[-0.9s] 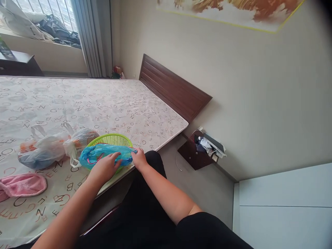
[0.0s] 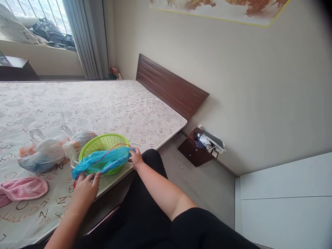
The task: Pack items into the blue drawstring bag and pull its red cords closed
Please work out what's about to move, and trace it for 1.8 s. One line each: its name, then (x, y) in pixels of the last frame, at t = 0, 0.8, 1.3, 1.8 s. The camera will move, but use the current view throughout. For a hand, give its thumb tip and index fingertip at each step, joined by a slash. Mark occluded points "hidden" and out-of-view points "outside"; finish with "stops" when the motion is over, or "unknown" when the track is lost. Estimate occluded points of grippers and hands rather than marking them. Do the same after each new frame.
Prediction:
blue drawstring bag with red cords: (102, 162) (86, 182) (88, 178) (86, 177)
green plastic basket: (105, 154) (91, 183) (86, 191) (83, 182)
left hand: (100, 175)/(100, 176) (74, 172)/(62, 171) (81, 161)/(76, 156) (65, 175)/(64, 170)
right hand: (130, 151)/(130, 149) (118, 170)/(117, 166) (113, 165)/(114, 166) (118, 158)/(124, 159)

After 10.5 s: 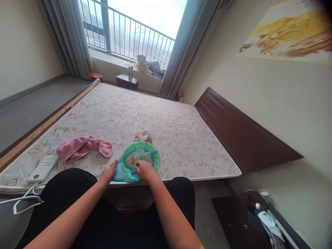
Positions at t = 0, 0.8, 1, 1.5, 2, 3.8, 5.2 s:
blue drawstring bag with red cords: (136, 162) (132, 169) (131, 168) (132, 169) (134, 170) (143, 168) (133, 158)
green plastic basket: (141, 163) (138, 173) (138, 172) (139, 173) (140, 174) (136, 169) (136, 169)
white plastic bag of blue and orange items: (138, 160) (136, 166) (136, 166) (136, 166) (136, 166) hidden hidden
left hand: (120, 161)/(120, 164) (119, 157)/(117, 157) (112, 156)/(108, 159) (113, 154)/(112, 155) (127, 159)/(124, 157) (144, 169)/(145, 170) unknown
right hand: (137, 169)/(137, 167) (136, 190)/(135, 191) (136, 190)/(135, 191) (134, 191)/(134, 192) (132, 192)/(131, 193) (138, 182)/(138, 184) (179, 146)/(177, 143)

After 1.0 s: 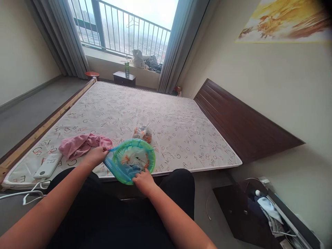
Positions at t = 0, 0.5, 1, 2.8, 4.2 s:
blue drawstring bag with red cords: (130, 161) (131, 162) (133, 163) (141, 160) (128, 150)
left hand: (110, 151)/(108, 154) (112, 149)/(110, 150) (125, 153)/(122, 151) (138, 159)/(140, 160) unknown
right hand: (136, 181)/(135, 182) (134, 183)/(134, 183) (132, 183)/(132, 184) (138, 175)/(138, 176) (173, 136)/(171, 133)

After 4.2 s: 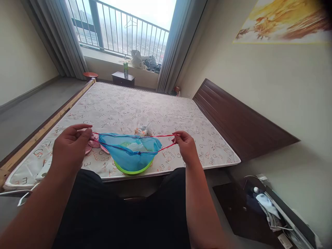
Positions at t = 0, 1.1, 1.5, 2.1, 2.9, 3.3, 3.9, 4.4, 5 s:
blue drawstring bag with red cords: (131, 150) (132, 159) (134, 167) (141, 160) (135, 156) (134, 157) (141, 156) (140, 156) (134, 159)
right hand: (175, 136)/(173, 133) (136, 151)/(138, 136) (136, 151)/(135, 144) (151, 144)/(152, 145) (160, 137)/(162, 137) (152, 144)/(151, 134) (156, 156)/(156, 160) (153, 156)/(149, 157) (144, 148)/(139, 155)

